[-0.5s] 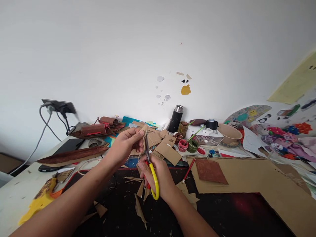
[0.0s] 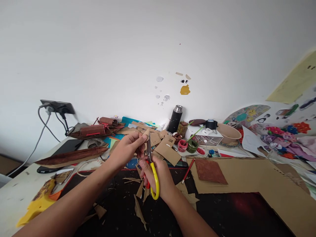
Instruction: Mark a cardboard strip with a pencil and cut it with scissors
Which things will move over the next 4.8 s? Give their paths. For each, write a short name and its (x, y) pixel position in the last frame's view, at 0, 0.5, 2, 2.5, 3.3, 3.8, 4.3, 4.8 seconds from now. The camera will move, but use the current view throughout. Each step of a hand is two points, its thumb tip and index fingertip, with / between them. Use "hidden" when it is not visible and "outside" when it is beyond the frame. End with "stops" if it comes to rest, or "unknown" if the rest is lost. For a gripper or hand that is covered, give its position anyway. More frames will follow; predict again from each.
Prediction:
left hand: (150, 135)/(143, 146) (151, 138)/(143, 147) (152, 138)/(144, 147) (150, 139)/(142, 147) (147, 143)/(139, 147) (152, 139)/(146, 150) (149, 136)/(143, 146) (146, 134)/(142, 144)
right hand: (136, 161)/(139, 162) (138, 161)/(139, 161) (141, 158)/(141, 161) (141, 159)/(141, 162) (142, 161)/(144, 169) (144, 156)/(144, 162) (138, 161)/(141, 162) (136, 163)/(138, 162)

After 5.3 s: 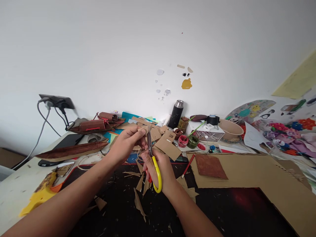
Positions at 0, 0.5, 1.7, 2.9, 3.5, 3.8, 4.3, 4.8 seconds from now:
left hand: (148, 130)/(143, 139) (148, 130)/(144, 140) (150, 131)/(146, 142) (149, 132)/(142, 143) (146, 132)/(137, 142) (147, 131)/(139, 143) (147, 133)/(138, 142) (144, 132)/(136, 142)
right hand: (140, 154)/(140, 156) (140, 153)/(141, 158) (141, 151)/(142, 158) (144, 151)/(147, 161) (143, 154)/(145, 163) (140, 155)/(142, 161) (133, 161)/(137, 161) (132, 165)/(136, 158)

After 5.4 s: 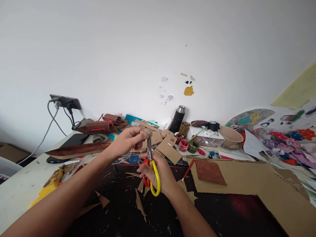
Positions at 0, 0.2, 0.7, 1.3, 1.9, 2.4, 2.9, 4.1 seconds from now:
right hand: (139, 164)/(139, 157) (139, 165)/(139, 157) (135, 165)/(138, 158) (140, 158)/(142, 163) (140, 159)/(142, 165) (140, 157)/(143, 163) (135, 164)/(139, 157) (144, 156)/(143, 165)

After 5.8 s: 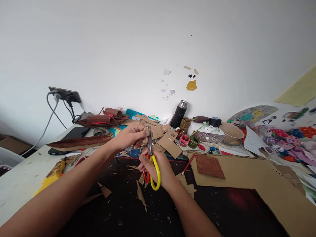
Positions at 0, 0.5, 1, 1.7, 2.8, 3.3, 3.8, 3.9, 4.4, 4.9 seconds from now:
left hand: (152, 134)/(143, 139) (152, 132)/(144, 140) (153, 132)/(144, 140) (152, 131)/(144, 141) (152, 134)/(143, 140) (153, 130)/(150, 139) (154, 127)/(147, 139) stops
right hand: (137, 156)/(141, 158) (144, 149)/(146, 157) (142, 150)/(143, 154) (143, 149)/(144, 154) (148, 150)/(150, 160) (148, 148)/(149, 158) (142, 150)/(144, 154) stops

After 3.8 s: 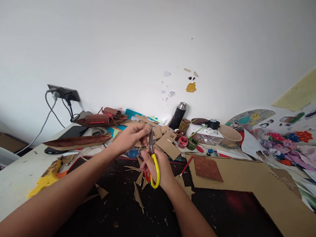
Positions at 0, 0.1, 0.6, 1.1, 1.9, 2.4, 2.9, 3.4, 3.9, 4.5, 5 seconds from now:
right hand: (141, 151)/(143, 154) (140, 152)/(142, 154) (138, 153)/(141, 154) (139, 152)/(140, 154) (139, 153)/(141, 155) (140, 152)/(141, 155) (141, 149)/(142, 157) (143, 149)/(145, 158) (142, 150)/(143, 157) (137, 153)/(141, 157) (136, 155)/(141, 155)

